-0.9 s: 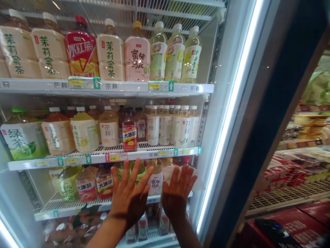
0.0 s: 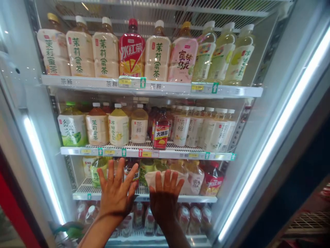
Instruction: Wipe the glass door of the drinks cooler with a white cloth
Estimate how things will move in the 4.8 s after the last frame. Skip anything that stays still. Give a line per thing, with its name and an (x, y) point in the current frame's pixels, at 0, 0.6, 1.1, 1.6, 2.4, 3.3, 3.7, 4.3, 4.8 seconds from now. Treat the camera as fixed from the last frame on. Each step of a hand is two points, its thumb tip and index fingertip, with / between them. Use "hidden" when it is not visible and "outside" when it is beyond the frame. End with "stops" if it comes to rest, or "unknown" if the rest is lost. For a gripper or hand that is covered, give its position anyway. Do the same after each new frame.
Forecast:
white cloth: (165, 181) (132, 162) (116, 159) (122, 167) (191, 157) (171, 171) (160, 174) (152, 172) (172, 179)
left hand: (131, 180)/(133, 166) (100, 178)/(92, 165) (91, 180)/(82, 166) (98, 177)/(91, 163) (156, 174)/(162, 158) (142, 183)/(150, 169) (129, 187)/(135, 174) (115, 197)/(118, 184) (128, 198)/(134, 186)
right hand: (155, 181)/(159, 168) (119, 171)/(115, 156) (104, 172)/(98, 156) (112, 173)/(106, 157) (171, 165)/(181, 150) (158, 178)/(157, 163) (149, 185)/(142, 172) (139, 189)/(135, 174) (160, 189)/(156, 175)

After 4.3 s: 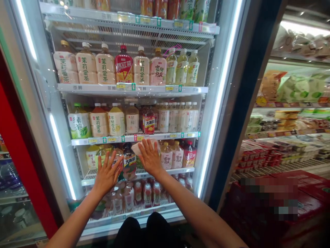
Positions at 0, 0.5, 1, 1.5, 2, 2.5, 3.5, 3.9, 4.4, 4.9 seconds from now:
white cloth: (146, 148) (160, 151) (174, 152) (167, 144) (153, 135) (134, 134) (90, 148) (89, 141) (108, 146) (142, 141)
left hand: (121, 168)/(123, 156) (131, 167)/(135, 156) (144, 165)/(149, 154) (140, 161)/(144, 149) (126, 159)/(128, 148) (110, 160)/(110, 148) (84, 166)/(77, 153) (78, 168)/(69, 156) (93, 163)/(86, 150) (121, 159)/(120, 147)
right hand: (138, 162)/(134, 150) (153, 160)/(149, 149) (168, 154)/(169, 143) (159, 150)/(159, 139) (145, 147)/(144, 135) (127, 148)/(122, 135) (90, 158)/(79, 148) (86, 157)/(76, 146) (107, 155)/(96, 145) (139, 150)/(133, 139)

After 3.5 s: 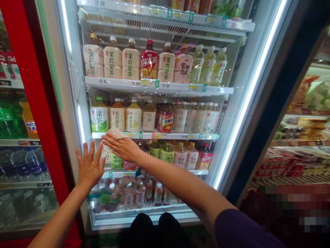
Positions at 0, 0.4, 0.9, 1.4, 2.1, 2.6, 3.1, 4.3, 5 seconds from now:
white cloth: (112, 141) (111, 134) (129, 140) (163, 138) (189, 146) (175, 128) (177, 128) (161, 143) (154, 125)
left hand: (105, 158)/(101, 145) (100, 160)/(94, 146) (114, 156)/(111, 142) (141, 155)/(143, 142) (175, 156)/(183, 144) (183, 151)/(199, 143) (183, 144)/(183, 142) (165, 149)/(171, 136) (160, 137)/(164, 122)
right hand: (112, 150)/(102, 140) (109, 149)/(100, 138) (128, 149)/(119, 138) (160, 147)/(156, 135) (180, 152)/(178, 140) (162, 135)/(157, 122) (175, 126)/(174, 114) (179, 140)/(183, 128) (179, 140)/(183, 128)

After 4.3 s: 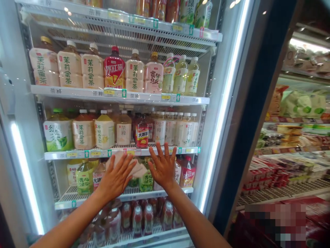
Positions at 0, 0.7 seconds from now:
white cloth: (125, 166) (116, 145)
left hand: (133, 172)/(137, 158) (125, 158)/(126, 142)

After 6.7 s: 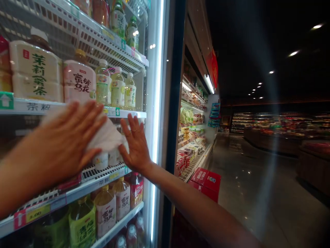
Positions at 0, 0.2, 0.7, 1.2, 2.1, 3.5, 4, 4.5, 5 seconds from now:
white cloth: (90, 131) (121, 141) (123, 105) (73, 146) outside (102, 196) (110, 162) outside outside
left hand: (100, 156)/(104, 120) (131, 148)/(137, 125) (134, 124)/(135, 101) (83, 153)/(100, 122) outside outside outside unknown
right hand: (117, 141)/(124, 116) (143, 122)/(152, 106) (145, 124)/(152, 108) (129, 121)/(137, 99) (60, 211)/(55, 187) (91, 211)/(85, 197) (95, 182)/(94, 162) unknown

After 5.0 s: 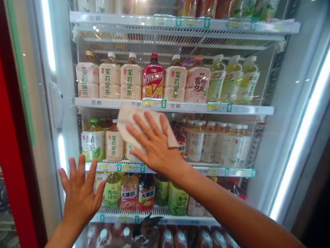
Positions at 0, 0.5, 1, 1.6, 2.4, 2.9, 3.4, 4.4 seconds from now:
white cloth: (146, 129) (184, 143) (207, 193) (229, 198) (205, 188) (200, 149) (190, 143) (245, 127)
left hand: (103, 179)/(96, 161) (125, 180)/(122, 163) (171, 206)/(176, 190) (184, 207)/(191, 191) (166, 193)/(173, 177) (152, 182)/(156, 165) (149, 177)/(155, 160) (197, 169)/(218, 149)
right hand: (126, 160)/(123, 133) (162, 166)/(162, 144) (196, 196)/(195, 184) (217, 201)/(223, 187) (192, 195)/(193, 179) (181, 170)/(184, 151) (173, 168)/(172, 145) (222, 149)/(233, 131)

